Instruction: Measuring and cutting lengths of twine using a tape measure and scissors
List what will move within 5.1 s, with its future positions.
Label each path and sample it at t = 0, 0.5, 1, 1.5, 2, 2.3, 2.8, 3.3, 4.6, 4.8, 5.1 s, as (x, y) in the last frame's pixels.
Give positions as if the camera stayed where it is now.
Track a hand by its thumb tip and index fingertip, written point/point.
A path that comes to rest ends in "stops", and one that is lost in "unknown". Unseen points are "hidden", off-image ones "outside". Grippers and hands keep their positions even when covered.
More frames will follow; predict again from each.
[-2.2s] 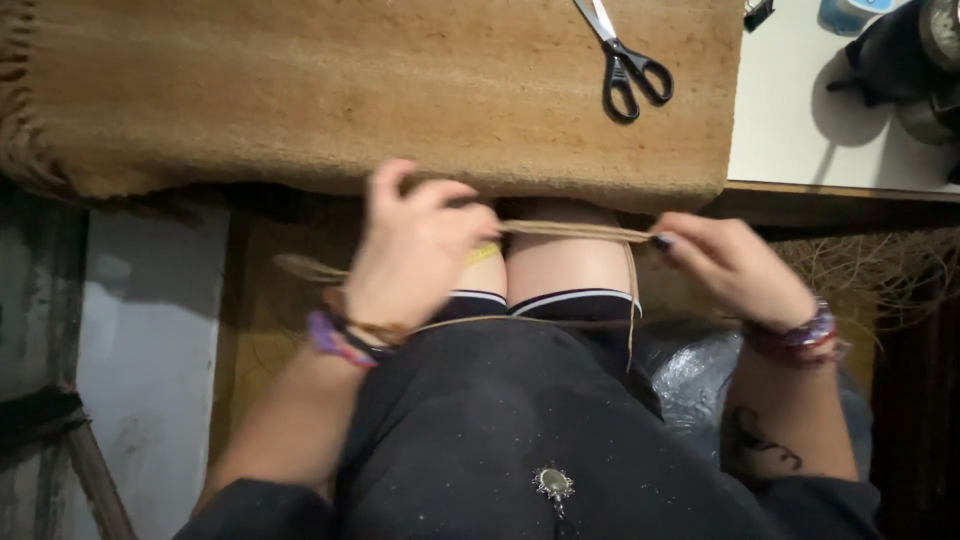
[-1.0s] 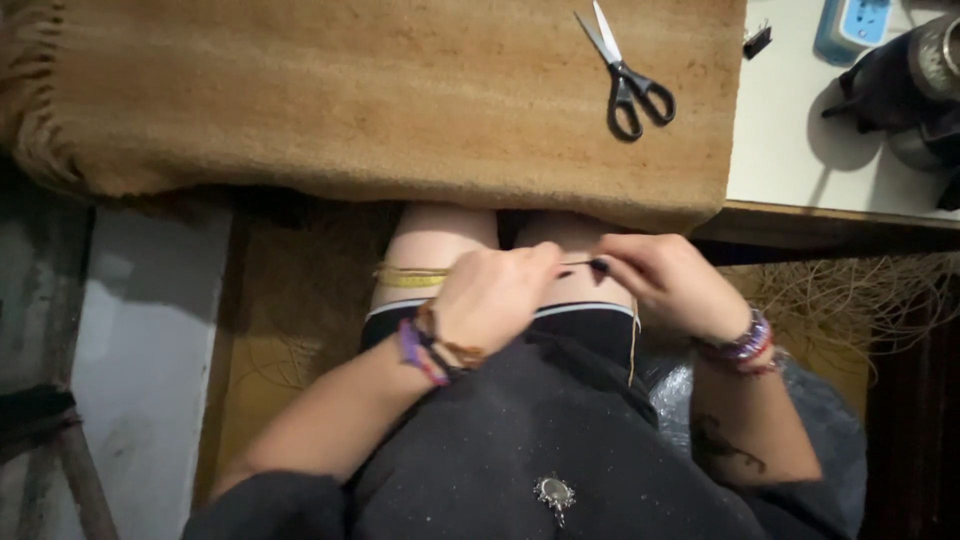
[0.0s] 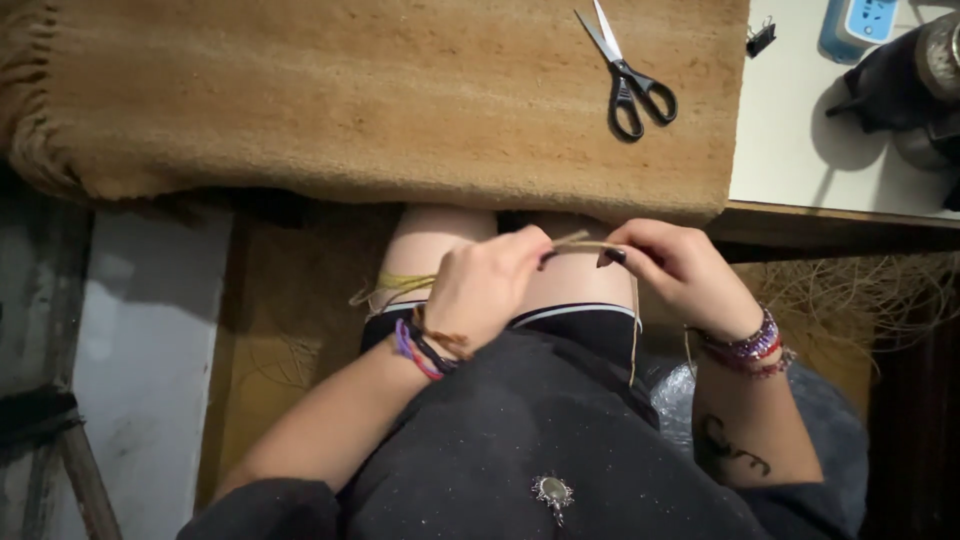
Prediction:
tan twine strands: (578, 243) (558, 207) (585, 248) (590, 272) (526, 197) (516, 190) (570, 248) (584, 306) (526, 262) (539, 268) (497, 260)
left hand: (540, 247)/(547, 257) (548, 224)/(565, 229) (581, 253)/(583, 287) (590, 271)/(589, 304) (486, 138)/(501, 129) (427, 154)/(442, 127) (526, 264)/(523, 256) (588, 298)/(590, 201) (493, 269)/(498, 219) (526, 281)/(533, 243) (459, 272)/(470, 261)
right hand: (614, 249)/(604, 256) (565, 222)/(552, 212) (603, 253)/(573, 226) (610, 258)/(598, 259) (572, 244)/(546, 270) (639, 237)/(637, 265) (641, 260)/(627, 254) (573, 284)/(572, 267) (586, 279)/(572, 276) (544, 271)/(536, 280) (528, 261)/(512, 273)

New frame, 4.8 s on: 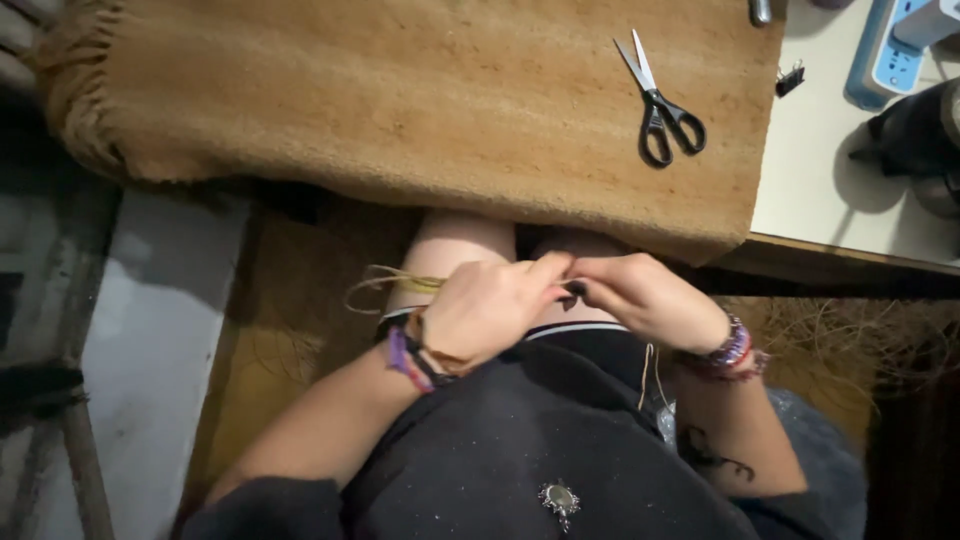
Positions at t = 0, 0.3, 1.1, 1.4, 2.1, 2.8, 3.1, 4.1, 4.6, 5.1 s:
yellow tape measure: (425, 282) (442, 280) (472, 276) (497, 299) (543, 319) (538, 302) (557, 285) (560, 270) (550, 265) (527, 255)
tan twine strands: (567, 282) (528, 270) (438, 233) (444, 239) (537, 254) (436, 250) (558, 232) (514, 230) (494, 242) (502, 226)
left hand: (555, 292)/(564, 256) (491, 278)/(500, 269) (438, 288)/(434, 277) (491, 291)/(491, 290) (505, 312)/(503, 316) (555, 312)/(554, 313) (490, 266)/(494, 262) (570, 284)/(561, 271) (550, 265)/(559, 270) (453, 211)/(462, 211)
right hand: (572, 285)/(561, 293) (559, 273)/(541, 284) (507, 243)/(497, 245) (510, 258)/(501, 264) (585, 272)/(572, 283) (581, 274)/(568, 288) (624, 260)/(613, 273) (572, 262)/(559, 257) (568, 264)/(555, 246) (598, 284)/(584, 284)

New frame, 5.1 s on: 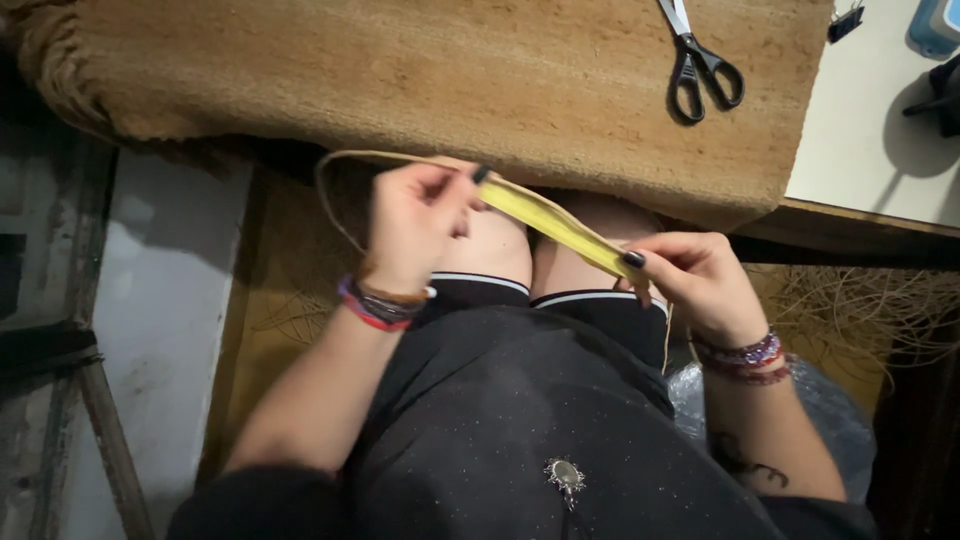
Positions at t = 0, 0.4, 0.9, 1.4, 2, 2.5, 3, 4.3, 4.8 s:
yellow tape measure: (552, 225) (515, 231) (551, 279) (519, 241) (565, 277) (529, 278) (584, 287) (550, 290) (532, 262)
tan twine strands: (525, 192) (484, 206) (560, 255) (519, 230) (567, 264) (530, 267) (586, 275) (549, 280) (546, 255)
left hand: (470, 175)/(481, 175) (403, 184)/(406, 193) (548, 259)/(552, 258) (388, 201)/(391, 210) (520, 264)/(527, 260) (443, 267)/(451, 239) (553, 276)/(554, 274) (540, 280)/(539, 272) (519, 258)/(523, 260)
right hand: (629, 258)/(615, 257) (628, 263)/(618, 266) (568, 274)/(563, 279) (651, 267)/(644, 272) (615, 277)/(600, 270) (619, 283)/(608, 275) (628, 285)/(612, 276) (561, 289)/(551, 283) (581, 245)/(559, 229)

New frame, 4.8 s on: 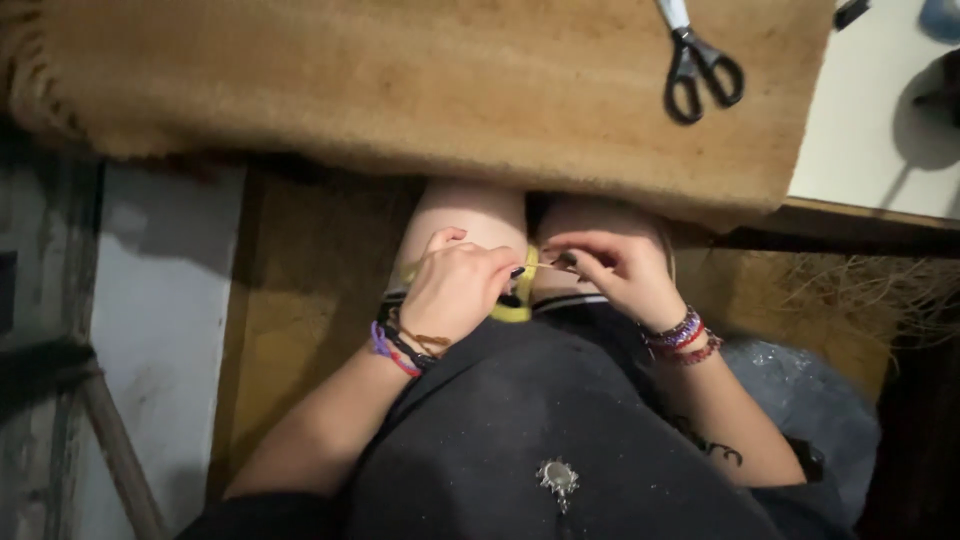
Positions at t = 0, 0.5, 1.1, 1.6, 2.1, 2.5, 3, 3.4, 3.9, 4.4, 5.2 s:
black-handled scissors: (689, 46) (686, 39) (616, 269) (569, 266) (566, 260) (620, 229) (672, 108) stops
tan twine strands: (537, 266) (606, 139) (591, 180) (601, 239) (607, 229) (587, 206) (598, 213) (618, 237) (607, 258) (593, 238) (601, 249)
left hand: (509, 269)/(513, 270) (565, 148)/(564, 159) (537, 196)/(529, 216) (547, 257)/(558, 271) (556, 252)/(541, 289) (544, 216)/(533, 245) (588, 226)/(576, 259) (610, 219)/(609, 245) (608, 251)/(621, 239) (574, 206)/(581, 206) (473, 226)/(473, 231)
right hand: (573, 255)/(550, 238) (683, 106)/(717, 50) (626, 332)/(585, 287) (554, 322)/(548, 273) (557, 310)/(545, 292) (586, 242)/(602, 205) (604, 224)/(590, 202) (619, 251)/(586, 244) (598, 282)/(588, 335) (617, 260)/(600, 261) (748, 287)/(737, 286)

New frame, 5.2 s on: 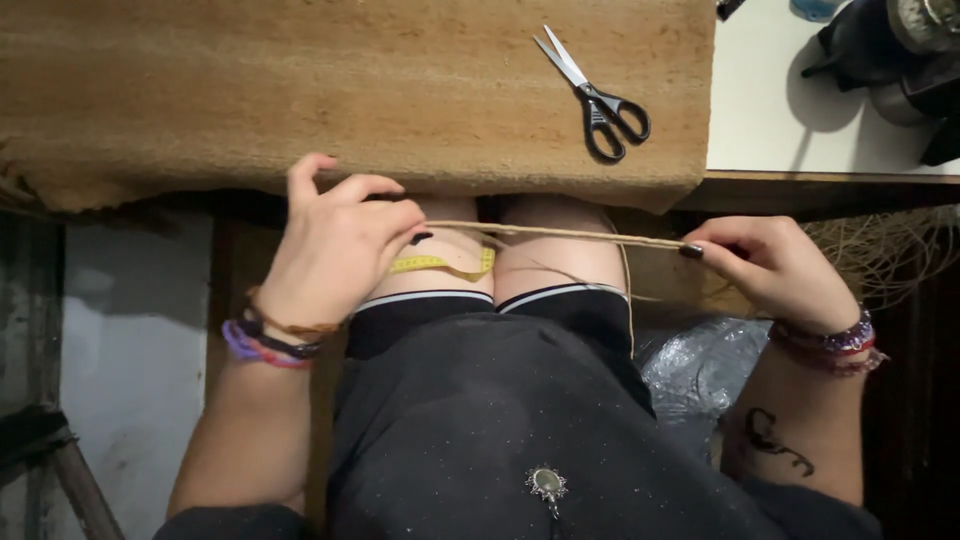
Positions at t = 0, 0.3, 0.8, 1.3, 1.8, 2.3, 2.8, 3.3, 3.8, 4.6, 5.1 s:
tan twine strands: (547, 233) (576, 279) (554, 220) (568, 228) (590, 270) (590, 263) (540, 200) (564, 227) (592, 263) (525, 228) (580, 265)
left hand: (421, 224)/(422, 229) (583, 295)/(593, 246) (417, 231)/(412, 235) (449, 223)/(466, 231) (553, 270)/(564, 276) (584, 287)/(589, 249) (387, 217)/(397, 210) (429, 228)/(437, 237) (557, 267)/(557, 267) (401, 226)/(401, 233) (569, 269)/(573, 250)
right hand: (692, 251)/(683, 253) (601, 276)/(597, 279) (711, 255)/(702, 253) (694, 252)/(687, 250) (614, 276)/(606, 276) (619, 268)/(617, 267) (716, 247)/(711, 245) (710, 248)/(707, 246) (640, 267)/(635, 265) (647, 243)/(634, 241) (601, 263)/(586, 252)

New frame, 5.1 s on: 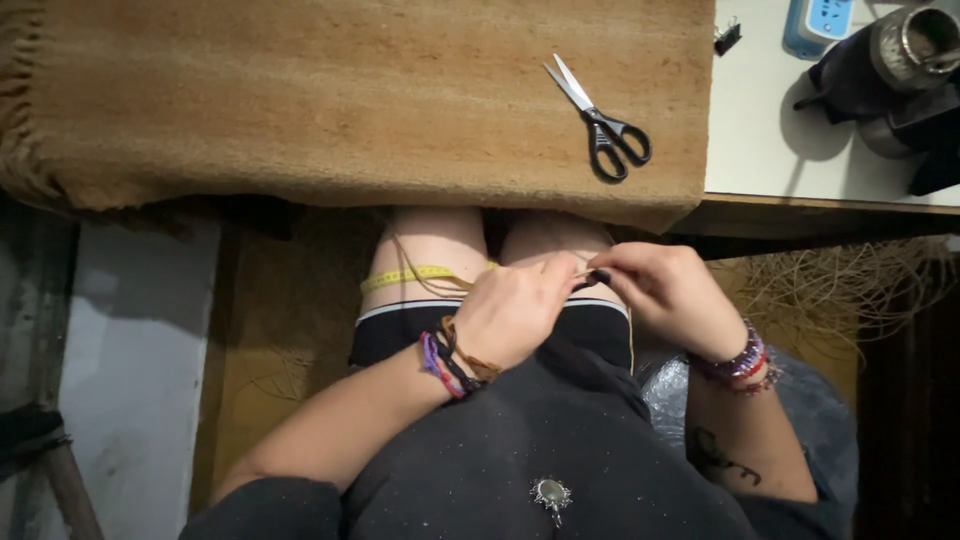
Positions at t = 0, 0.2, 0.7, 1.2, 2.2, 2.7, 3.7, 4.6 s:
tan twine strands: (582, 279) (583, 262) (556, 266) (542, 226) (572, 302) (557, 250) (581, 239) (556, 244)
left hand: (572, 282)/(576, 264) (549, 275)/(546, 277) (536, 268)/(529, 273) (399, 229)/(407, 227) (570, 318)/(585, 233) (469, 253)/(461, 209) (496, 256)/(507, 246) (474, 239)/(472, 187)
right hand: (603, 278)/(588, 267) (604, 275)/(596, 233) (574, 265)/(565, 239) (684, 246)/(678, 250) (576, 276)/(576, 282) (659, 260)/(655, 257) (686, 252)/(679, 254) (644, 259)/(637, 254)

